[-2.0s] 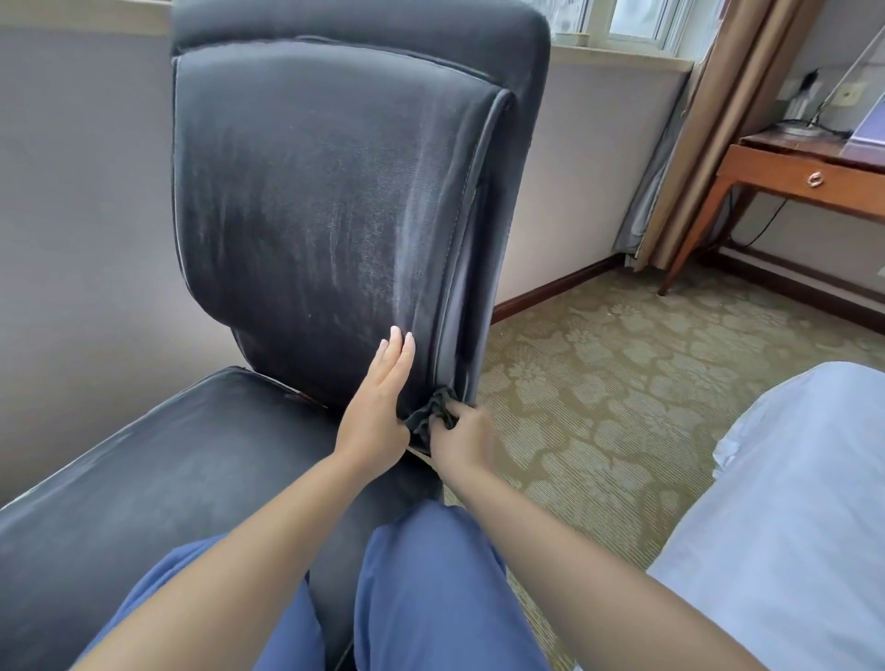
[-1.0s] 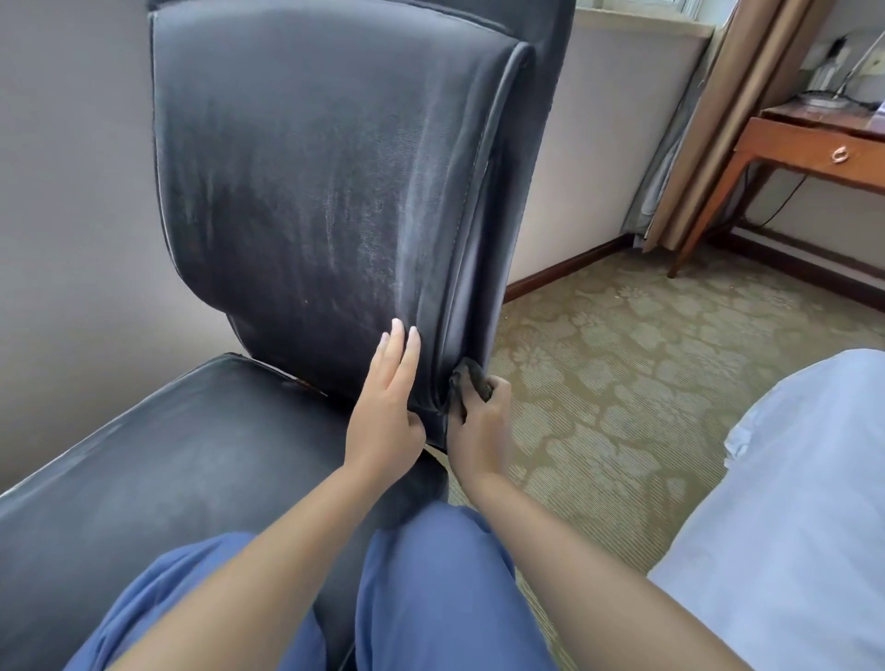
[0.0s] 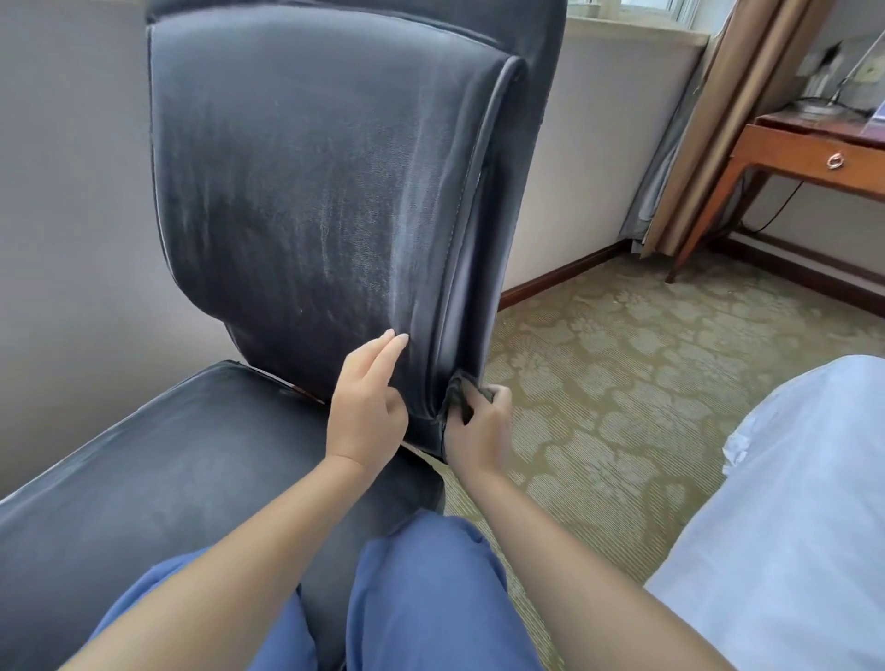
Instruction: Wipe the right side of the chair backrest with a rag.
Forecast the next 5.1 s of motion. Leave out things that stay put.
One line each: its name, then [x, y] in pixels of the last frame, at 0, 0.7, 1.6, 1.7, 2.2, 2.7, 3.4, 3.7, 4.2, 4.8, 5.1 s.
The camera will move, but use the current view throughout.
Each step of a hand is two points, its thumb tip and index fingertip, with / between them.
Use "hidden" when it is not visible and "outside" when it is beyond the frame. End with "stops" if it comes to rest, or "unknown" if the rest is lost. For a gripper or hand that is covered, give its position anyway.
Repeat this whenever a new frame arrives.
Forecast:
dark grey rag: [463, 390] [491, 261] [484, 258] [491, 200] [463, 385] [487, 222] [459, 421] [441, 419] [453, 416] [447, 424] [456, 412]
left hand: [373, 390]/[397, 337] [427, 325]/[403, 264] [418, 329]/[409, 263] [417, 332]/[408, 265] [398, 379]/[406, 305] [394, 384]/[409, 317] [373, 405]/[399, 328] [380, 425]/[403, 340] [379, 413]/[398, 328] [379, 427]/[402, 339] [378, 420]/[398, 332]
right hand: [455, 398]/[449, 387] [491, 251]/[497, 231] [491, 248]/[493, 227] [500, 200]/[503, 172] [456, 387]/[456, 380] [497, 227]/[499, 199] [464, 425]/[455, 433] [443, 424]/[440, 401] [448, 413]/[446, 413] [444, 425]/[441, 406] [449, 414]/[448, 406]

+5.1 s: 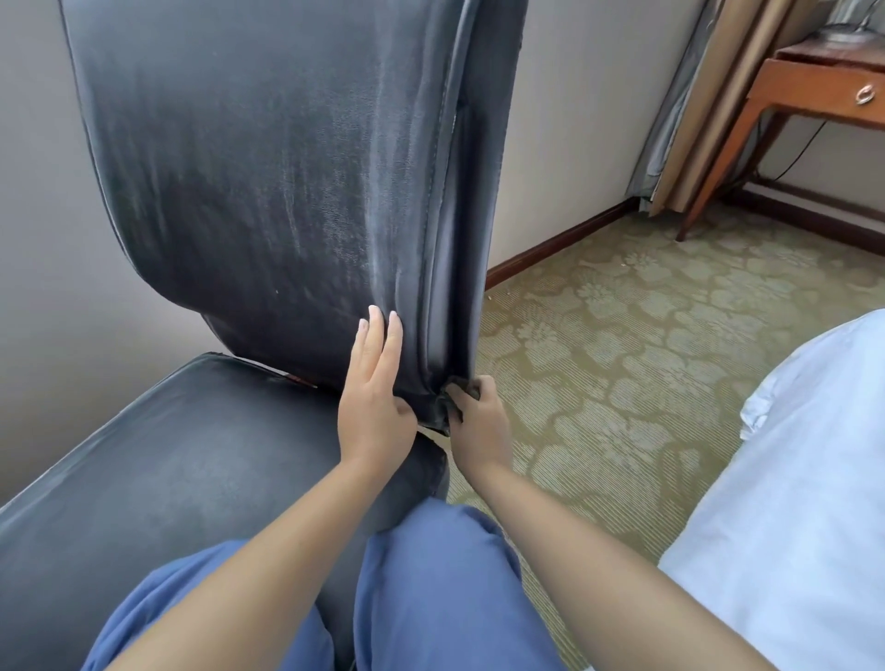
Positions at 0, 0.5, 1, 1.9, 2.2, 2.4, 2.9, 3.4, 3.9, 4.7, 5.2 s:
dark grey rag: [458, 394] [439, 394] [444, 397] [468, 369] [466, 370] [463, 356] [448, 349] [448, 375] [449, 401] [423, 381] [424, 396]
left hand: [373, 409]/[387, 313] [361, 410]/[389, 321] [364, 402]/[388, 314] [371, 419]/[400, 326] [375, 413]/[401, 324] [389, 408]/[408, 317] [375, 395]/[384, 326] [420, 426]/[394, 373] [420, 427]/[398, 366] [420, 434]/[401, 376] [421, 437]/[400, 387]
right hand: [450, 397]/[449, 387] [440, 387]/[431, 366] [447, 402]/[442, 385] [465, 382]/[465, 355] [460, 375]/[461, 357] [459, 358]/[459, 343] [443, 354]/[443, 338] [440, 388]/[444, 373] [453, 406]/[448, 411] [435, 373]/[432, 375] [436, 381]/[440, 385]

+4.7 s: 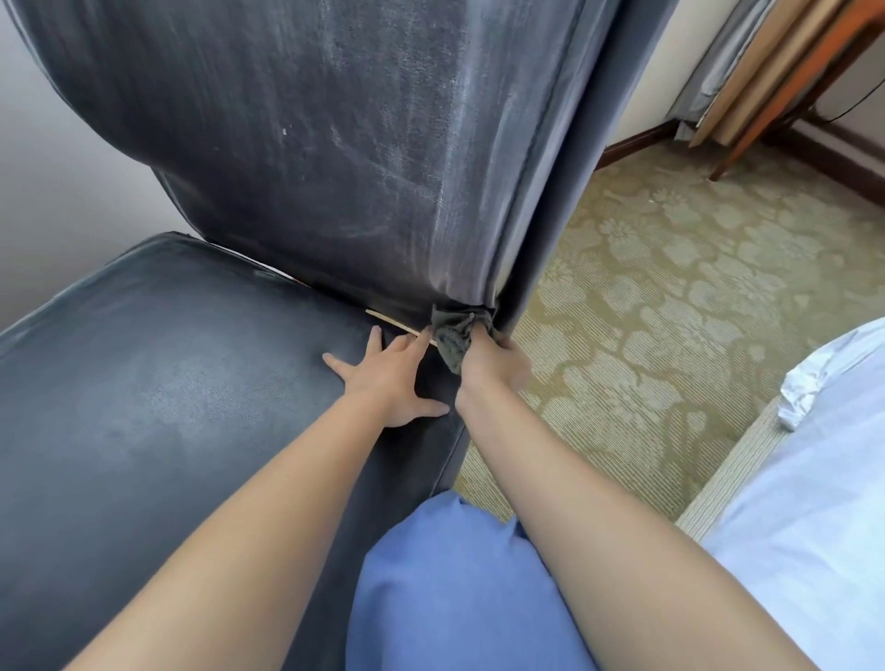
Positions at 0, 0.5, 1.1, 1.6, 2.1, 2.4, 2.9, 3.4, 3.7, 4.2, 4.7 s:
dark grey rag: [458, 333] [456, 352] [465, 353] [467, 355] [469, 357] [465, 328] [513, 153] outside outside [468, 255] outside
left hand: [450, 400]/[426, 321] [450, 404]/[422, 335] [451, 406]/[421, 338] [450, 405]/[420, 338] [448, 404]/[420, 343] [424, 412]/[425, 344] [423, 325]/[420, 224] [388, 275]/[397, 152] [383, 206]/[396, 83] [371, 232]/[411, 123] outside
right hand: [474, 324]/[472, 327] [475, 335]/[477, 339] [478, 338]/[480, 348] unknown

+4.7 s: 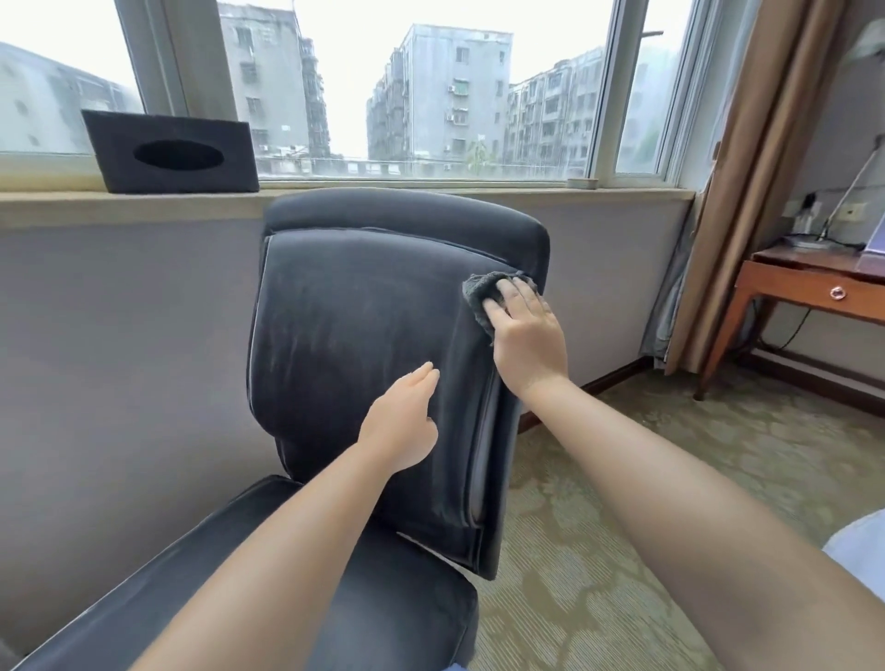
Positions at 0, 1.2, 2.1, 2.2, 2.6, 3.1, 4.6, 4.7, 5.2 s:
dark grey rag: [488, 295] [498, 277] [461, 257] [487, 271] [465, 254] [411, 241] [403, 235] [409, 239] [428, 245]
left hand: [419, 408]/[435, 359] [471, 320]/[437, 259] [465, 326]/[427, 256] [467, 329]/[429, 255] [460, 323]/[422, 252] [449, 325]/[381, 266] [415, 320]/[369, 245] [415, 323]/[370, 246] [423, 330]/[379, 249]
right hand: [506, 326]/[492, 305] [520, 303]/[522, 298] [475, 280]/[484, 279] [499, 283]/[508, 293] [481, 293]/[488, 284] [414, 247]/[418, 239] [403, 256]/[415, 252] [407, 260]/[420, 250] [445, 287]/[447, 273]

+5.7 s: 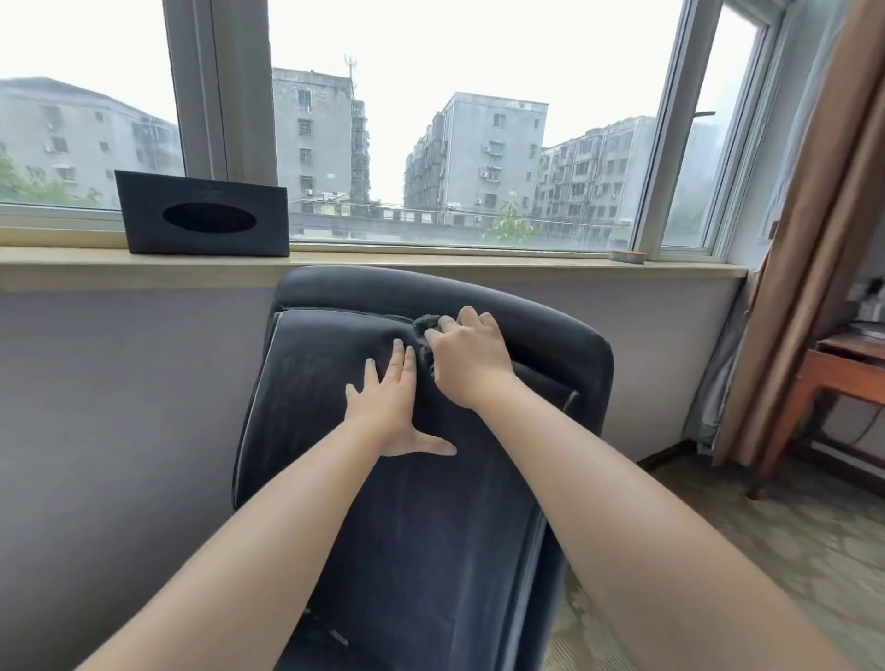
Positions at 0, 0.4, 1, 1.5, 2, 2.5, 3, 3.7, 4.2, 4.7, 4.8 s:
dark grey rag: [427, 333] [530, 379] [453, 340] [426, 335] [440, 336] [377, 317] [442, 340] [358, 313] [318, 308] [279, 308] [275, 308]
left hand: [457, 450]/[409, 345] [486, 471]/[435, 360] [439, 429]/[394, 334] [433, 438]/[395, 337] [405, 430]/[370, 341] [397, 426]/[357, 336] [409, 433]/[373, 344] [366, 396]/[326, 321] [325, 386]/[288, 327] [313, 377]/[255, 320] [313, 380]/[250, 324]
right hand: [434, 348]/[431, 336] [557, 430]/[563, 415] [469, 366]/[468, 363] [434, 345]/[433, 335] [451, 349]/[446, 346] [383, 325]/[382, 327] [448, 350]/[442, 347] [367, 322]/[364, 327] [328, 315]/[326, 322] [288, 312]/[288, 319] [282, 311]/[283, 319]

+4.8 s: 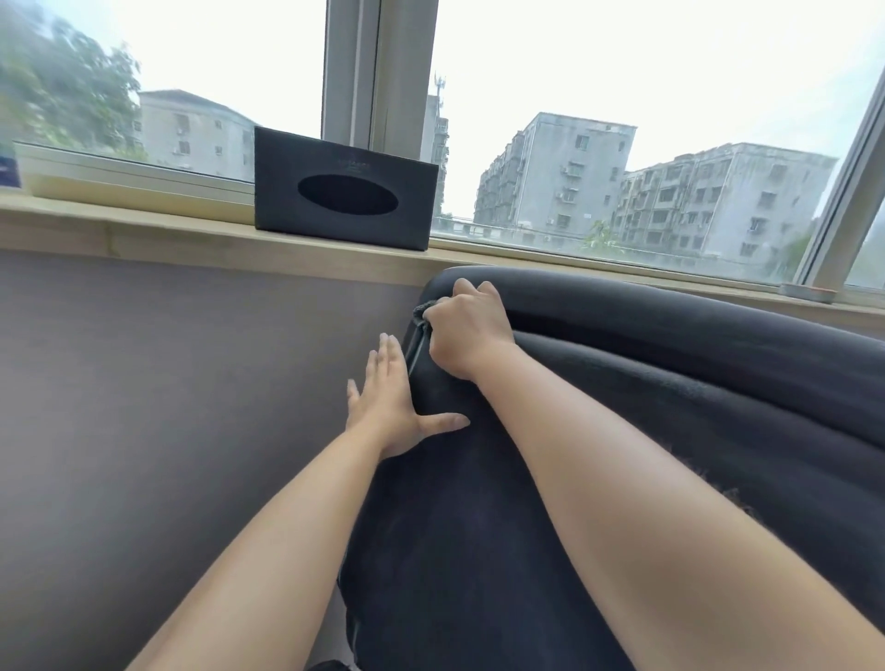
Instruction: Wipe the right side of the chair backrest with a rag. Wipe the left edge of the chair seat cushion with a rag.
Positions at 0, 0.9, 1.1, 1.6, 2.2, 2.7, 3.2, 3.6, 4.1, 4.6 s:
dark grey rag: [425, 314] [777, 402] outside outside outside outside outside outside hidden hidden
black leather chair: [553, 533] [553, 533] [553, 533] [553, 533] [553, 533] [553, 533] outside outside outside outside
left hand: [465, 418]/[388, 331] [641, 507]/[625, 397] [759, 603]/[709, 460] outside outside unknown
right hand: [435, 319]/[430, 329] [827, 426]/[778, 418] outside outside outside outside outside outside unknown

